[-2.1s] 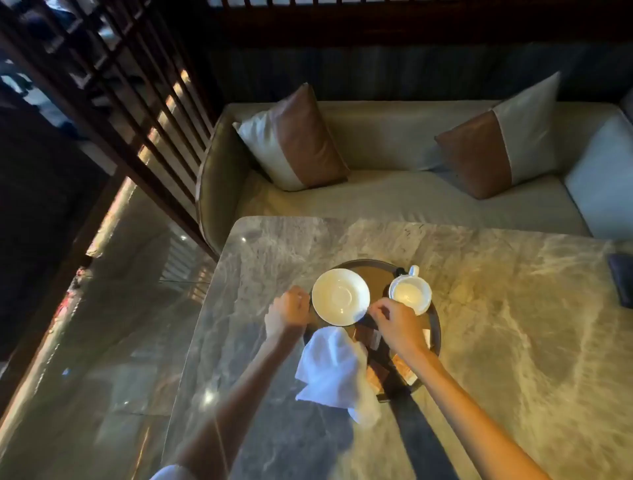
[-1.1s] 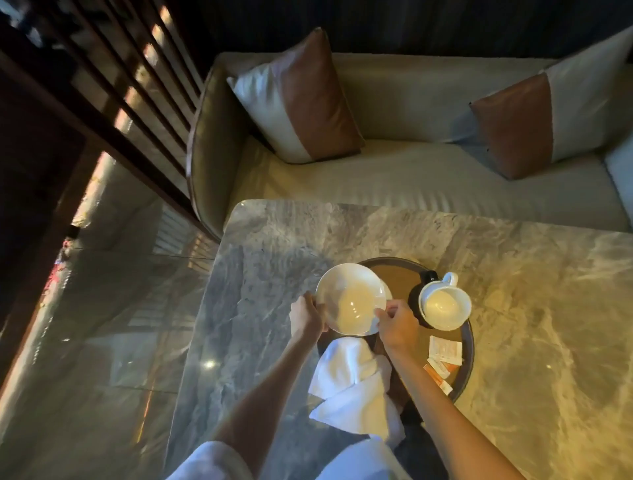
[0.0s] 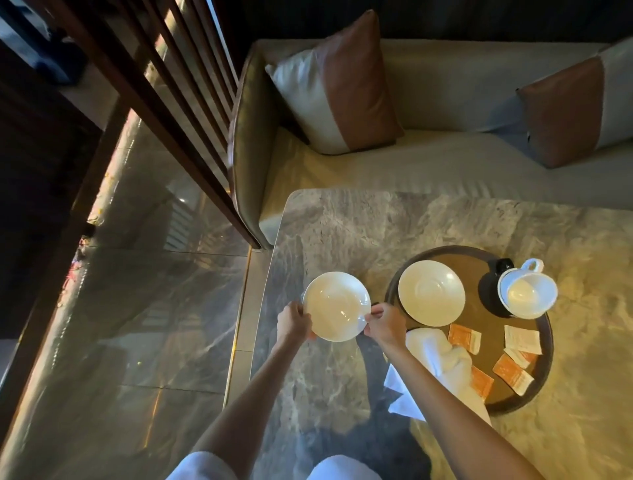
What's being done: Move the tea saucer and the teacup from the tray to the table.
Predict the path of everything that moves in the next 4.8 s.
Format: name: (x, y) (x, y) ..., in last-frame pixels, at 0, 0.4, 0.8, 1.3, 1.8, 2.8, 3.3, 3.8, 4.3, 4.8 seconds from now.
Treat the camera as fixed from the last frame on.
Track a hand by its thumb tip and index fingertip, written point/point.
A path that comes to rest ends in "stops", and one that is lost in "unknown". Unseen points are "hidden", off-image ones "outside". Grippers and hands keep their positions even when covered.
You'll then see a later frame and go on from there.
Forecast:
white saucer: (431, 293) (431, 293) (433, 292) (432, 292) (345, 382) (335, 404) stops
white teacup: (530, 293) (530, 293) (530, 293) (530, 293) (530, 293) (530, 293) (530, 293) (531, 295) (531, 295) (472, 316)
left hand: (305, 316)/(305, 314) (366, 288)/(368, 295) (407, 291)/(397, 293) (399, 300)/(394, 299) (308, 395)/(307, 392) (301, 412)/(297, 408) (348, 358)/(349, 362) (513, 286)/(499, 288) (513, 289)/(503, 281) (448, 313)/(442, 311)
right hand: (367, 315)/(368, 312) (452, 296)/(452, 296) (462, 303)/(461, 298) (463, 304)/(464, 299) (377, 389)/(380, 383) (367, 416)/(371, 411) (425, 397)/(422, 396) (557, 300)/(557, 293) (553, 295)/(545, 283) (495, 307)/(488, 297)

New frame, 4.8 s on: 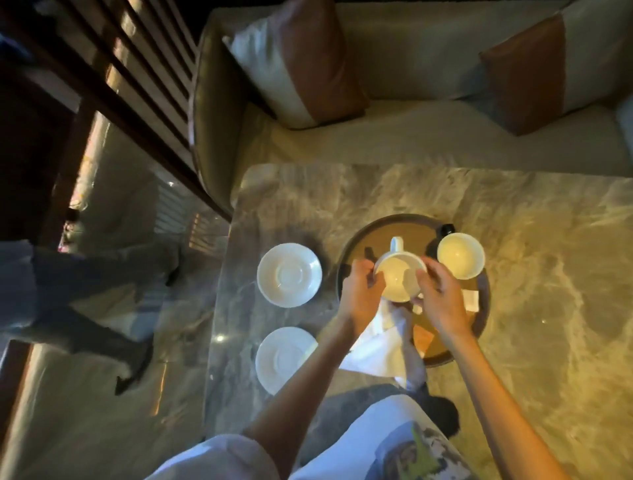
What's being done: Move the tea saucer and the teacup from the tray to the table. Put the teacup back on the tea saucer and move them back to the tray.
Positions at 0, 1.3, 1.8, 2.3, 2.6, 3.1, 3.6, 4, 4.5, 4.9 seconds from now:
white teacup: (400, 276) (289, 362) stops
black teacup with white inside: (460, 255) (460, 255) (460, 255) (460, 255) (460, 255) (460, 255) (460, 255) (455, 256) (454, 255) (347, 253)
left hand: (378, 275)/(374, 274) (268, 381)/(269, 359) (270, 381)/(272, 356) (272, 378)/(274, 359) (266, 378)/(274, 359) (268, 379)/(276, 361) (308, 284)/(308, 284) (435, 250)/(421, 243) (439, 262)/(439, 243) (328, 268)/(332, 243)
right hand: (420, 268)/(417, 259) (308, 372)/(306, 350) (304, 369)/(303, 349) (305, 371)/(304, 354) (304, 375)/(304, 357) (304, 375)/(302, 358) (435, 312)/(426, 317) (474, 258)/(480, 248) (465, 268)/(471, 250) (359, 259)/(367, 246)

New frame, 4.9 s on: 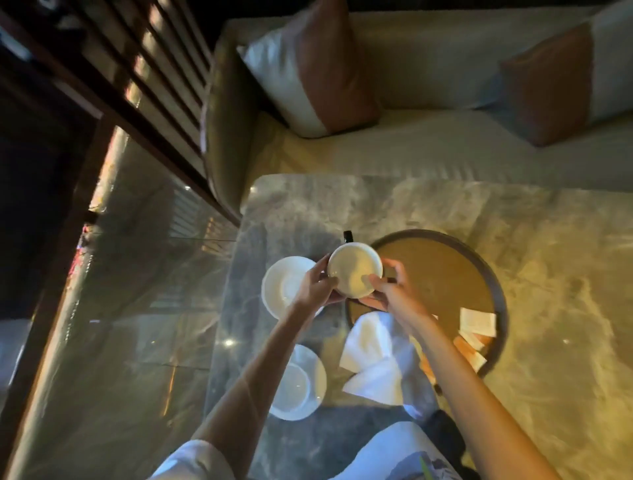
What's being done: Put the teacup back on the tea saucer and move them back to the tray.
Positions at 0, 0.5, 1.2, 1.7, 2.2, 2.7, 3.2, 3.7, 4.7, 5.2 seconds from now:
white saucer: (289, 287) (289, 287) (289, 287) (289, 287) (289, 287) (289, 287) (296, 289) (297, 290) (382, 277) (387, 280)
black teacup with white inside: (354, 269) (293, 285) (294, 289) (296, 289) (295, 288) (296, 288) (299, 289) (299, 289) (385, 275) (390, 278)
left hand: (334, 286)/(339, 258) (272, 299)/(276, 270) (272, 298)/(277, 272) (272, 298)/(280, 273) (268, 285)/(279, 272) (267, 288)/(278, 276) (262, 294)/(265, 292) (261, 297)/(266, 291) (343, 283)/(355, 281) (349, 285)/(358, 285)
right hand: (366, 277)/(375, 264) (300, 292)/(311, 280) (299, 299)/(312, 284) (300, 297)/(314, 282) (316, 287)/(317, 280) (316, 287)/(317, 283) (329, 291)/(332, 284) (331, 297)/(328, 286) (420, 293)/(413, 278) (422, 290)/(418, 280)

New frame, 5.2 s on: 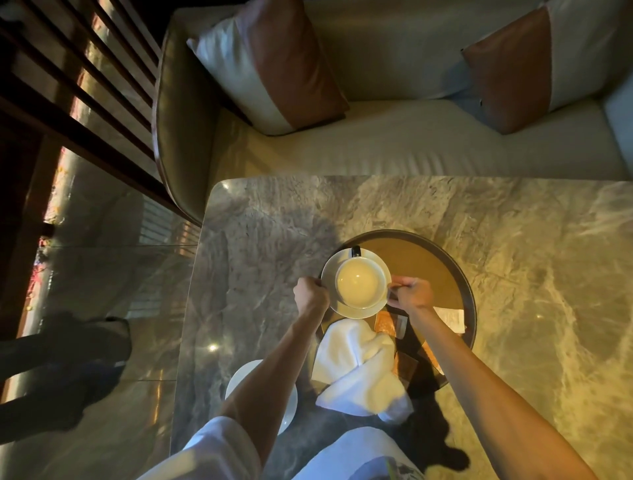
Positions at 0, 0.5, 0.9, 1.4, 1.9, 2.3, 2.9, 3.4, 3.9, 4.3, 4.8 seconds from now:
white saucer: (262, 397) (262, 397) (262, 397) (262, 397) (262, 397) (264, 396) (267, 392) (269, 390) (282, 385) (352, 361) (425, 302)
white teacup: (259, 406) (259, 406) (259, 406) (259, 406) (259, 406) (256, 403) (259, 399) (262, 395) (276, 394) (351, 369) (434, 303)
left hand: (316, 294)/(326, 293) (317, 294)/(326, 294) (302, 293)/(306, 302) (228, 402)/(236, 402) (224, 411)/(227, 405) (228, 419)/(232, 399) (216, 407)/(223, 411) (227, 420)/(229, 412) (234, 418)/(241, 420) (312, 386)/(317, 381) (400, 315)/(406, 314)
right hand: (392, 292)/(388, 281) (390, 289)/(388, 280) (402, 294)/(397, 289) (338, 380)/(327, 385) (287, 401)/(286, 399) (274, 409)/(277, 401) (290, 400)/(291, 396) (294, 399)/(297, 394) (314, 397)/(314, 396) (391, 385)/(391, 380) (468, 311)/(467, 309)

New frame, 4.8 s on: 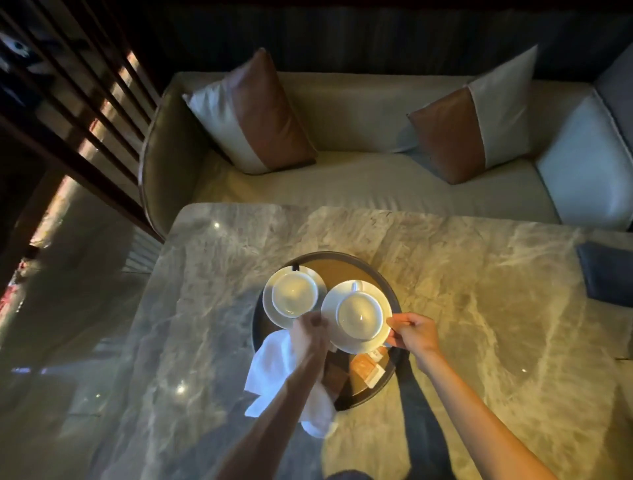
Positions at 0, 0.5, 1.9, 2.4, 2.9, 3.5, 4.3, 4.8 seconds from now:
white teacup: (359, 315) (364, 303) stops
left hand: (324, 321)/(330, 321) (333, 310)/(334, 306) (338, 322)/(333, 317) (338, 320)/(334, 314) (339, 320)/(334, 315) (338, 319)/(334, 314) (337, 319)/(334, 316) (330, 352)/(336, 366)
right hand: (390, 323)/(388, 321) (396, 316)/(388, 312) (390, 319)/(390, 310) (388, 317)/(392, 309) (388, 316)/(391, 308) (388, 314)/(391, 308) (387, 317)/(390, 309) (361, 357)/(358, 358)

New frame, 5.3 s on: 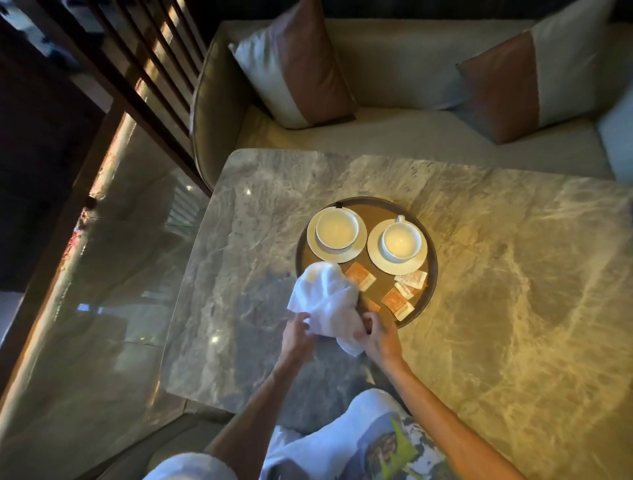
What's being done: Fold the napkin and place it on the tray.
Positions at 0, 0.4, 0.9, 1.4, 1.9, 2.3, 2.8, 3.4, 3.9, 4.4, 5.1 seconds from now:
white cloth napkin: (327, 304) (322, 307) (324, 319) (420, 326) (528, 252) (583, 248) (484, 279) (423, 295) (489, 358) (455, 337) (505, 305)
left hand: (319, 331)/(313, 321) (303, 314)/(302, 316) (342, 289)/(346, 267) (415, 312)/(411, 271) (440, 296)/(429, 296) (437, 252)/(431, 255) (435, 250)/(449, 236) (484, 235)/(498, 213) (585, 266)/(612, 232) (594, 280)/(617, 238) (537, 319)/(498, 324)
right hand: (353, 330)/(360, 322) (346, 319)/(339, 310) (372, 297)/(369, 277) (450, 270)/(434, 283) outside outside outside/(626, 243) (494, 276)/(511, 213) (589, 260)/(607, 255) (592, 272)/(615, 267) outside

